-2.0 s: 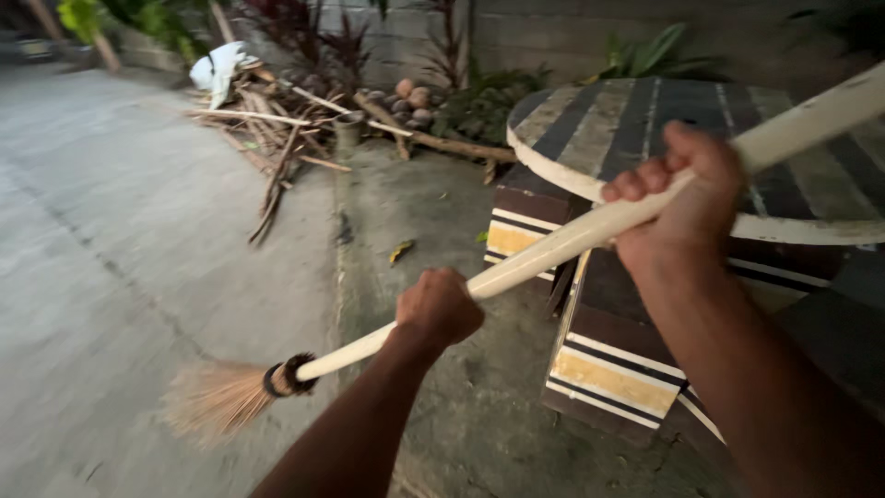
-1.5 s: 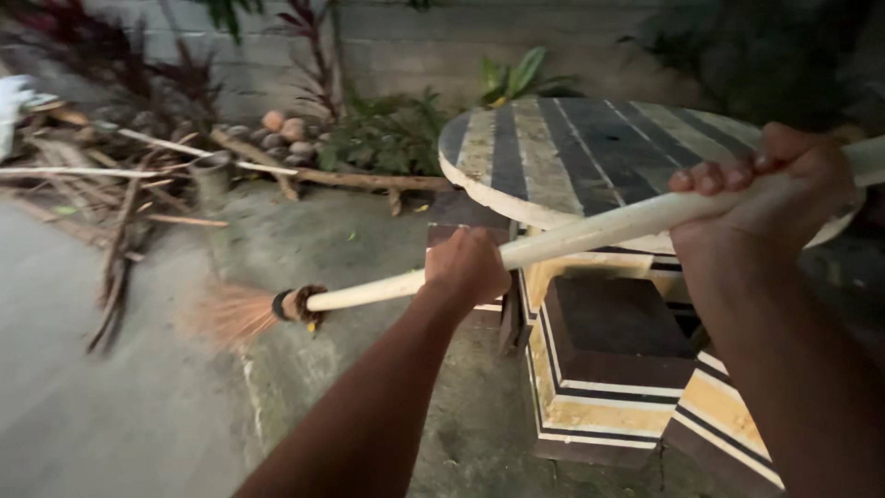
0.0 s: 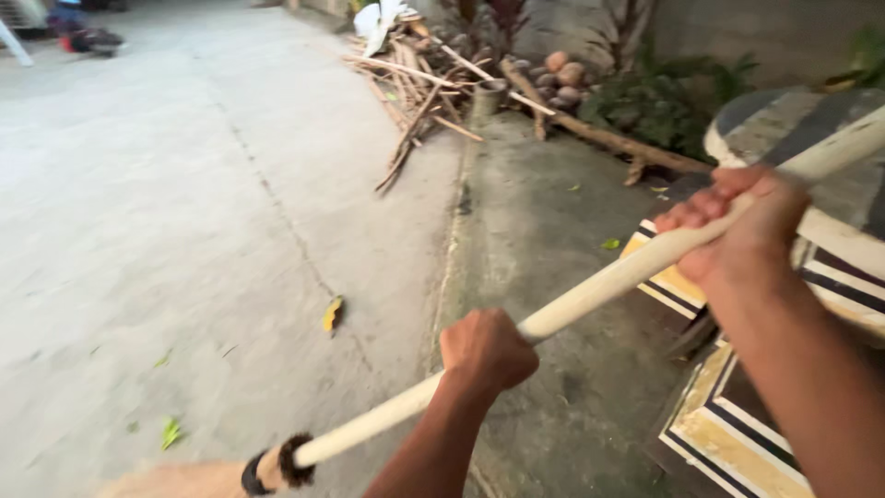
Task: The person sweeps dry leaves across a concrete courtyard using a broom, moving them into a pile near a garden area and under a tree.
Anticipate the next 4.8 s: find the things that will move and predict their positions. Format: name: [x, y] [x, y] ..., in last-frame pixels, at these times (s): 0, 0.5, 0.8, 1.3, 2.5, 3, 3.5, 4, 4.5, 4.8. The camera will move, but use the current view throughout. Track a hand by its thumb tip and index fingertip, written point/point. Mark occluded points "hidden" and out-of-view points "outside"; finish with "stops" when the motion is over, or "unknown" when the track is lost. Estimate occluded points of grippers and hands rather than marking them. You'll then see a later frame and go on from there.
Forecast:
long-handled stick broom: [532, 328] [524, 283] [497, 281] [437, 292] [274, 290] [240, 289] [204, 432] outside outside outside
fallen green and yellow leaves: [332, 314] [332, 314] [332, 314] [214, 336] outside stops
left hand: [518, 350]/[509, 348] [506, 300]/[504, 293] [491, 294]/[495, 282] [417, 320]/[422, 309] [264, 326]/[265, 329] [265, 321]/[249, 321] [217, 443]/[220, 437] outside outside outside
right hand: [726, 172]/[736, 199] [795, 158]/[793, 198] [779, 174]/[790, 214] [505, 220]/[514, 247] [335, 161]/[351, 172] [292, 109]/[315, 130] [385, 154]/[380, 176] [294, 272]/[333, 308] [197, 426]/[241, 448] outside

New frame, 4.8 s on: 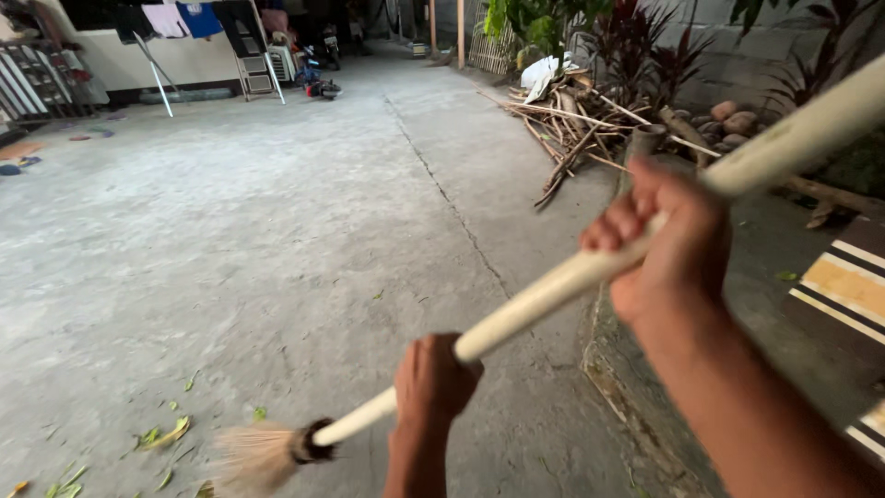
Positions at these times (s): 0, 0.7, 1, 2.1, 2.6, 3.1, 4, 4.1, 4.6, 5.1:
long-handled stick broom: [491, 332] [463, 225] [431, 222] [488, 167] [491, 144] [468, 157] [443, 123] [437, 123] [411, 117] [379, 139]
left hand: [466, 358]/[469, 346] [451, 257]/[452, 259] [414, 271]/[410, 271] [491, 199]/[496, 195] [485, 167]/[491, 167] [454, 188]/[454, 188] [445, 154]/[445, 152] [437, 150]/[439, 150] [402, 149]/[405, 146] [369, 175]/[370, 176]
right hand: [626, 168]/[651, 209] [562, 104]/[576, 127] [469, 129]/[482, 145] [550, 72]/[554, 91] [579, 56]/[581, 71] [511, 93]/[518, 102] [469, 56]/[476, 62] [476, 49]/[481, 58] [426, 69]/[430, 72] [400, 81]/[406, 87]

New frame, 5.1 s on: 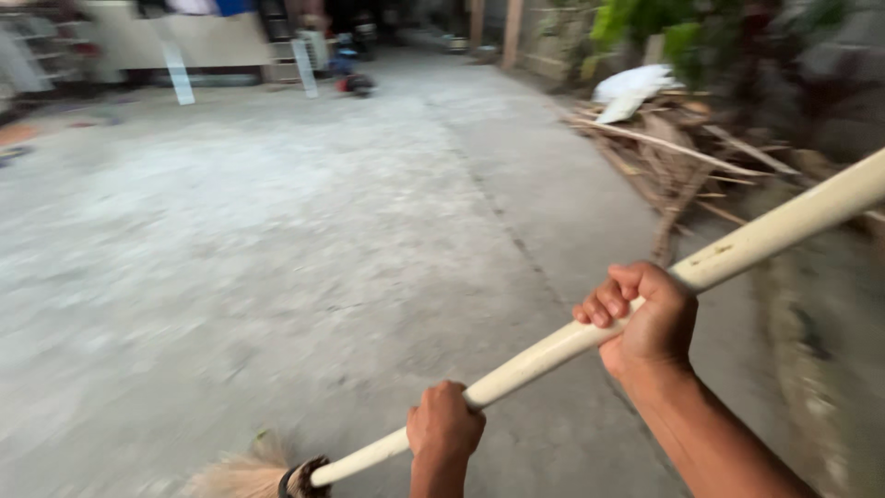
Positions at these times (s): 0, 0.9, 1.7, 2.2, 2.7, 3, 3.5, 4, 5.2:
long-handled stick broom: [519, 371] outside outside hidden hidden hidden hidden hidden hidden
left hand: [472, 413]/[469, 405] outside outside unknown
right hand: [620, 272]/[643, 297] [781, 455]/outside unknown

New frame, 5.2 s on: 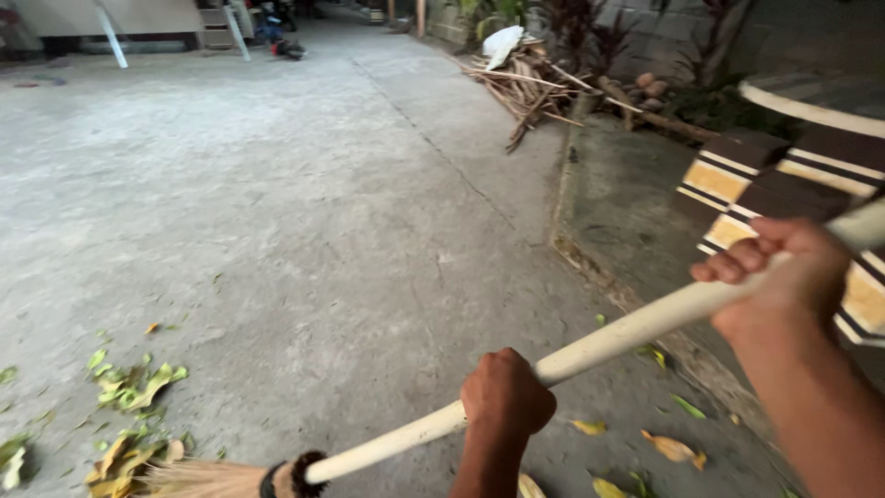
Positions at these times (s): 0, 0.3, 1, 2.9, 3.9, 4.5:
long-handled stick broom: [553, 368] [711, 487] outside hidden hidden hidden
left hand: [533, 395]/[524, 386] outside/[671, 488] outside unknown
right hand: [761, 222]/[782, 252] outside unknown

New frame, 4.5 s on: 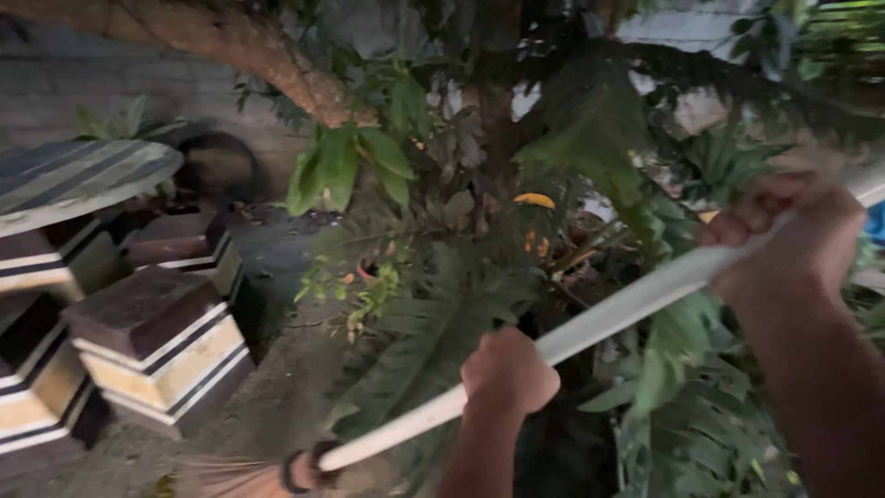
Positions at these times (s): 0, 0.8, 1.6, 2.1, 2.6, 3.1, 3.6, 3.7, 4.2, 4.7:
long-handled stick broom: [542, 353] [478, 360] [352, 385] [399, 377] [396, 359] [438, 333] [389, 364] [386, 371] [395, 343] [415, 302]
left hand: [543, 376]/[525, 360] [509, 360]/[488, 349] [374, 378]/[359, 378] [378, 415]/[362, 404] [408, 356]/[397, 355] [436, 345]/[421, 332] [396, 363]/[380, 364] [397, 366]/[381, 366] [399, 356]/[384, 355] [415, 319]/[398, 315]
right hand: [792, 188]/[788, 202] [707, 184]/[691, 195] [532, 191]/[517, 200] [471, 234]/[485, 253] [553, 187]/[542, 188] [600, 190]/[593, 202] [526, 193]/[531, 211] [518, 198]/[521, 211] [500, 186]/[500, 195] [501, 192]/[505, 210]

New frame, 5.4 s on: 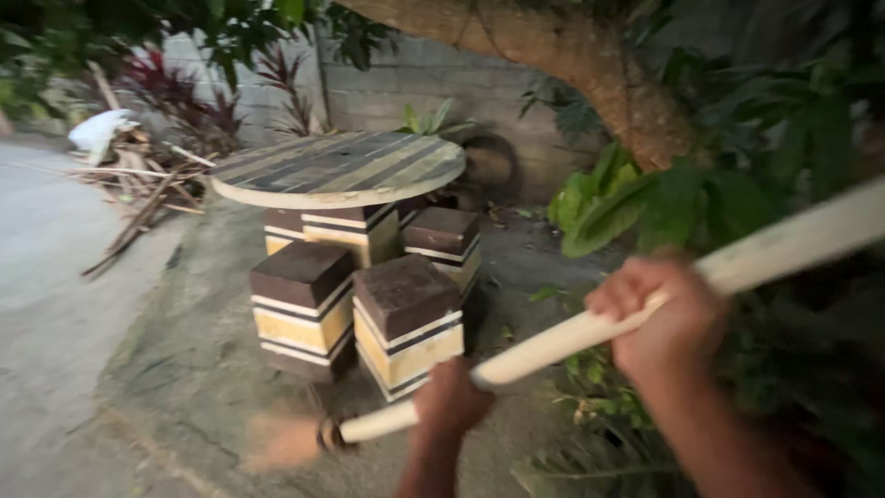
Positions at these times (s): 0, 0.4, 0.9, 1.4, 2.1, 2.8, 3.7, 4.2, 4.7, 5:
long-handled stick broom: [519, 361] [436, 328] [231, 312] [137, 266] [208, 188] [189, 171] [180, 163] [173, 164] [134, 176] [125, 190]
left hand: [492, 392]/[479, 372] [429, 340]/[425, 335] [237, 330]/[236, 332] [157, 285]/[162, 280] [218, 217]/[217, 216] [192, 185]/[191, 187] [189, 187]/[186, 191] [174, 211]/[165, 213] [136, 210]/[134, 215] [130, 234]/[129, 238]
right hand: [676, 253]/[675, 280] [639, 171]/[641, 191] [365, 143]/[385, 172] [228, 125]/[239, 146] [254, 68]/[256, 77] [227, 64]/[235, 78] [192, 73]/[202, 80] [170, 109]/[179, 113] [137, 90]/[148, 94] [119, 107]/[133, 112]

